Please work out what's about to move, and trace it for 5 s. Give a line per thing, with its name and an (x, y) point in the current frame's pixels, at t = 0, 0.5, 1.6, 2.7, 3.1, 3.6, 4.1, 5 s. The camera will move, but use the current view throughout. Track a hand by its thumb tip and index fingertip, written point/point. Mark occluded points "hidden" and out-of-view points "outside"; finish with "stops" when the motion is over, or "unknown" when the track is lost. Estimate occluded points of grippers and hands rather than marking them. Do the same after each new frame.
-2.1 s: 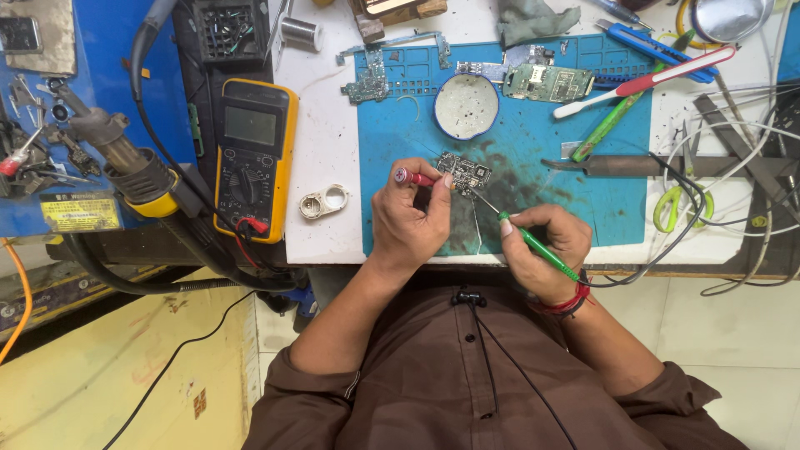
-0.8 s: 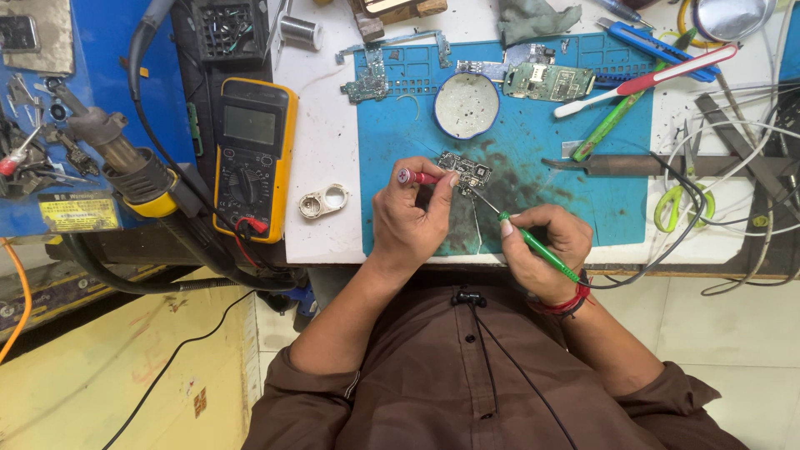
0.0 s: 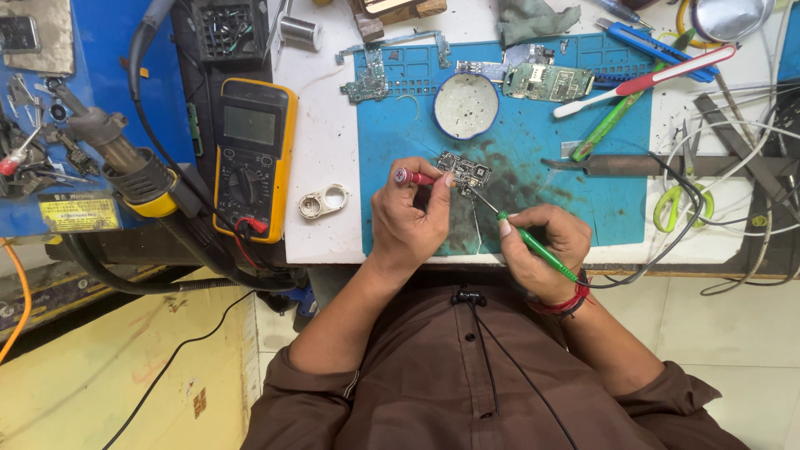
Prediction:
red multimeter probe: (419, 179) (412, 176) (410, 178) (401, 176) (386, 143) (396, 157) (399, 157) (418, 161)
green multimeter probe: (530, 241) (527, 237) (525, 237) (497, 207) (513, 179) (510, 190) (519, 188) (536, 215)
small dark circuit board: (461, 172) (461, 172) (461, 172) (459, 179) (473, 148) (469, 170) stops
left hand: (449, 176)/(431, 173) (442, 170)/(427, 169) (439, 172)/(424, 171) (428, 165)/(416, 163) (423, 150)/(410, 148) (432, 155)/(418, 149) (434, 155)/(418, 149) (447, 158)/(430, 155)
right hand: (507, 221)/(516, 221) (504, 219)/(512, 218) (501, 219)/(510, 217) (496, 218)/(488, 174) (484, 193)/(495, 137) (469, 202)/(497, 147) (481, 194)/(507, 147) (511, 200)/(520, 194)

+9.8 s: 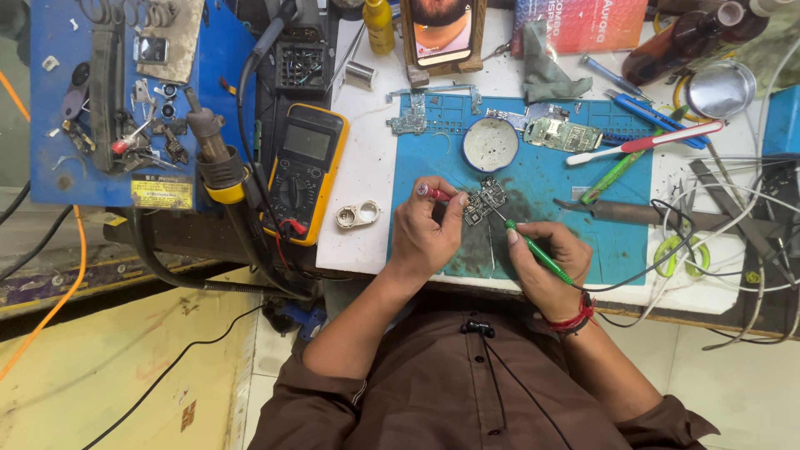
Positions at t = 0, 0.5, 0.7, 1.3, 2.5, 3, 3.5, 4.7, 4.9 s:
red multimeter probe: (439, 194) (440, 195) (440, 196) (435, 200) (451, 203) stops
green multimeter probe: (534, 247) (566, 261) (576, 265) (529, 240) (559, 257) (554, 257) stops
left hand: (462, 194)/(449, 191) (464, 197)/(450, 194) (463, 197)/(450, 194) (460, 198)/(446, 197) (476, 206)/(467, 200) stops
right hand: (515, 232)/(523, 227) (548, 242)/(554, 238) (558, 248)/(567, 248) (514, 233)/(513, 211) (541, 244)/(546, 237) (531, 241)/(539, 241) stops

